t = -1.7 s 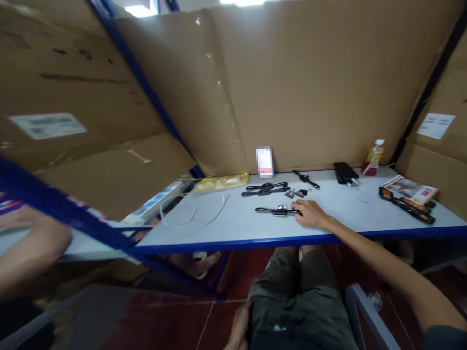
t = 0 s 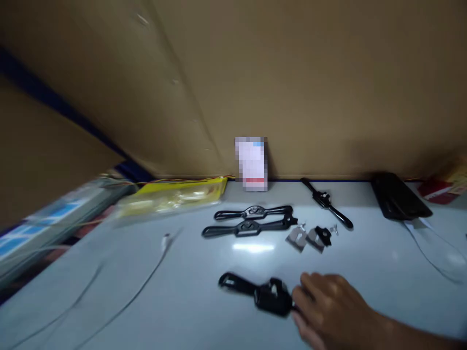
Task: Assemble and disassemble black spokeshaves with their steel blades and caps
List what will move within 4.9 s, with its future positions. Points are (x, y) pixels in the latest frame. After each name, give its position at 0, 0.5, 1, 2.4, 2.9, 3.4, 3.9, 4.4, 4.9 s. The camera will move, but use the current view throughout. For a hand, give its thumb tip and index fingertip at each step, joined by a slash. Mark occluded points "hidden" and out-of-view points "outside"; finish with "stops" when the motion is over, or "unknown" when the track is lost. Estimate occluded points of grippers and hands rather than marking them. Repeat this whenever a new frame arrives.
black spokeshave: (274, 297) (273, 293) (296, 275) (286, 294) (283, 293) (281, 294) (282, 292) (277, 294) (274, 293)
right hand: (297, 303)/(297, 298) (292, 305)/(296, 296) (309, 268)/(310, 258) (296, 280)/(291, 285) (300, 291)/(297, 300) (301, 292)/(291, 295) (302, 291)/(297, 299) (280, 296)/(292, 294) (277, 301)/(278, 297)

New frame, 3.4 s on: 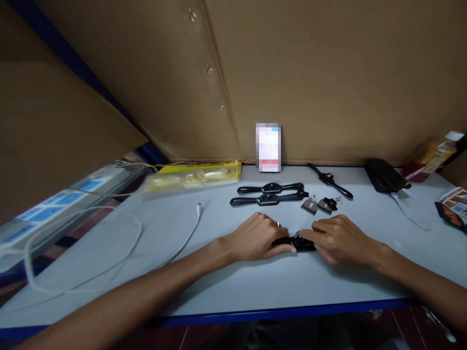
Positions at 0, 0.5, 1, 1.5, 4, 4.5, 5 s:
right hand: (319, 238)/(310, 243) (320, 238)/(315, 246) (305, 239)/(311, 241) (303, 243)/(301, 243) unknown

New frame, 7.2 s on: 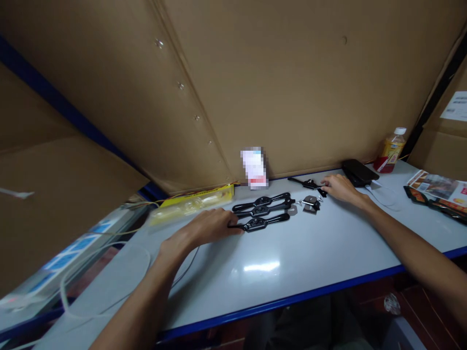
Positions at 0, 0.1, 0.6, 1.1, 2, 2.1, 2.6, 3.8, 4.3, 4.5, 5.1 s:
black spokeshave: (256, 225) (253, 225) (264, 218) (258, 218) (264, 215) (263, 215) (266, 214) (263, 211) stops
black spokeshave: (311, 185) (311, 185) (317, 185) (322, 184) (302, 215) (295, 237) (290, 248) (292, 244) (292, 245) (288, 244) (288, 243)
left hand: (241, 230)/(228, 234) (236, 231)/(226, 234) (245, 225)/(238, 228) (240, 224)/(232, 228) (261, 214)/(265, 194) (266, 217)/(274, 199) (266, 220)/(276, 206) (271, 214)/(276, 199) (268, 212)/(273, 197) (267, 211)/(273, 197) (261, 203)/(268, 192)
right hand: (324, 188)/(322, 185) (325, 189)/(323, 190) (333, 190)/(326, 188) (337, 190)/(334, 193) (322, 219)/(318, 221) (319, 234)/(314, 238) (315, 244)/(307, 243) (301, 204)/(298, 207) (304, 246)/(301, 242) (300, 246)/(299, 241) (298, 246)/(300, 240)

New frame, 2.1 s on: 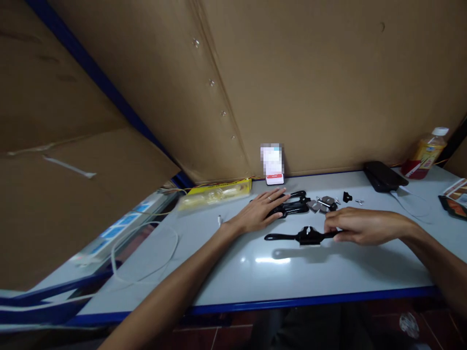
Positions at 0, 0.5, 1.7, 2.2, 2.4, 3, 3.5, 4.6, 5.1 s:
black spokeshave: (309, 237) (304, 248) (305, 244) (305, 245) (302, 243) (301, 242) (303, 237) stops
left hand: (281, 213)/(290, 196) (281, 217)/(291, 203) (286, 212)/(291, 196) (283, 209)/(289, 195) (282, 208)/(288, 194) (277, 199)/(284, 189) (301, 251)/(286, 237) (301, 245)/(290, 245) (302, 247)/(289, 246)
right hand: (336, 238)/(330, 242) (330, 248)/(321, 245) (317, 204)/(314, 207) (318, 248)/(315, 243) (314, 248)/(313, 242) (312, 247)/(314, 241) (311, 216)/(320, 225) (303, 234)/(310, 235) (304, 235)/(310, 236)

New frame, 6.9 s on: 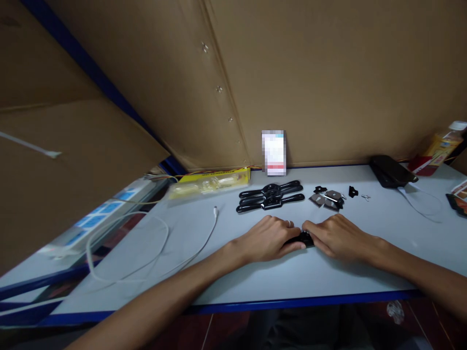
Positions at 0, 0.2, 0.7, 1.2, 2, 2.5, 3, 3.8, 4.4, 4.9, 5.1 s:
right hand: (317, 236)/(310, 235) (324, 239)/(311, 242) (322, 230)/(319, 236) (321, 234)/(321, 242) (323, 230)/(315, 234) (325, 229)/(317, 233) (324, 232)/(313, 235) (326, 231)/(323, 239) (311, 237)/(311, 228) (308, 236)/(310, 233) (306, 235)/(310, 233)

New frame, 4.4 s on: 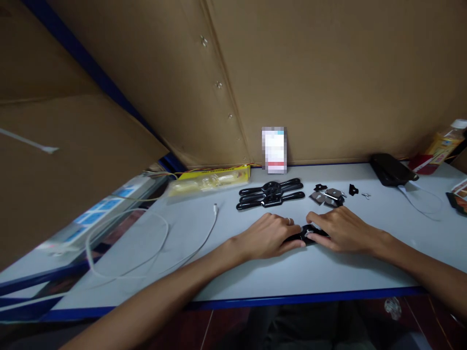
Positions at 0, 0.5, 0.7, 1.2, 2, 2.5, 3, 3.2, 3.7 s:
black spokeshave: (309, 234) (307, 233) (306, 234) (309, 235) (308, 235) (287, 222) (278, 211) stops
black cap with steel blade: (310, 229) (309, 228) (307, 228) (317, 196) hidden hidden hidden hidden hidden
left hand: (306, 244)/(290, 241) (306, 245)/(290, 240) (306, 251)/(290, 239) (306, 249)/(287, 242) (304, 247)/(285, 240) (278, 229)/(263, 230) (264, 217)/(258, 217) (265, 210)/(259, 211) (261, 189)/(262, 189)
right hand: (311, 235)/(311, 226) (308, 233)/(310, 230) (306, 232)/(310, 230) (320, 200)/(324, 200) (329, 191)/(331, 193) (341, 181)/(341, 184) (343, 181)/(344, 187) (354, 169)/(353, 178) (359, 178)/(360, 184)

